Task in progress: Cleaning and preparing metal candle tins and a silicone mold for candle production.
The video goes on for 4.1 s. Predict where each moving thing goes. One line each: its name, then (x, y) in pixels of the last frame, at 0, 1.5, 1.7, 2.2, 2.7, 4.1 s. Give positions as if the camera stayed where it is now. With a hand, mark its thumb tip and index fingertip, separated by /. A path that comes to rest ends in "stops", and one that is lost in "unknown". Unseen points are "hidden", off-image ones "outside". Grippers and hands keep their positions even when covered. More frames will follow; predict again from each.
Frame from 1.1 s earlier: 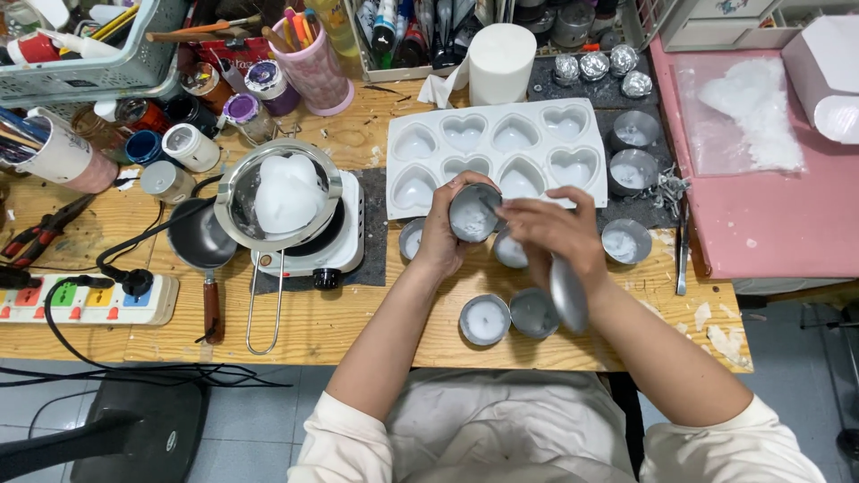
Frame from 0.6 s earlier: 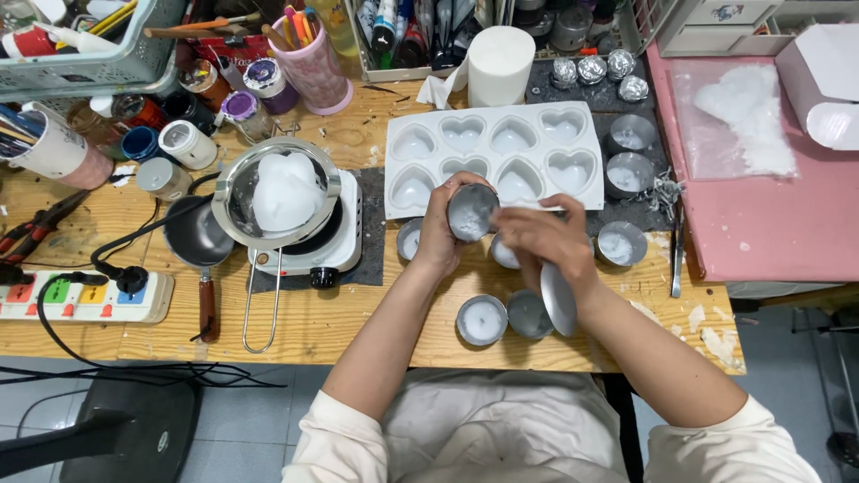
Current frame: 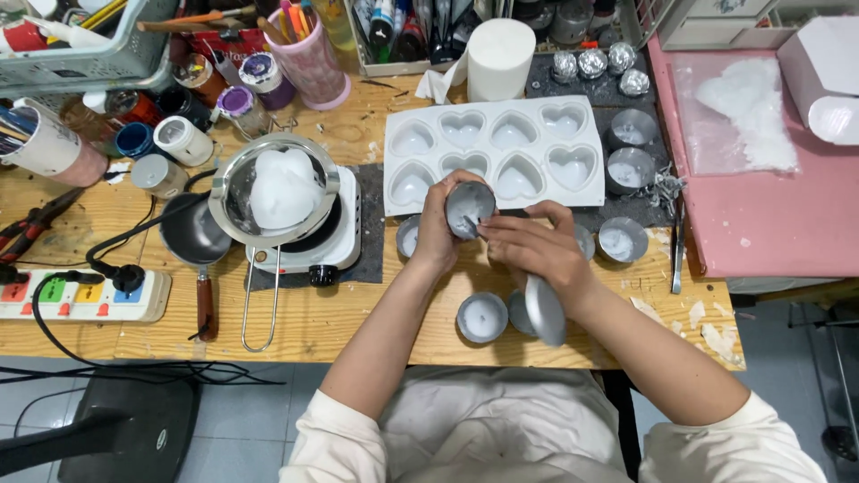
large metal spoon: (537, 291) (545, 278) (540, 279) (533, 265) (543, 269) (541, 276)
right hand: (501, 254)/(496, 247) (501, 234)/(498, 237) (498, 237)/(494, 236) (501, 232)/(495, 228) (499, 232)/(497, 236) (496, 249)/(495, 246)

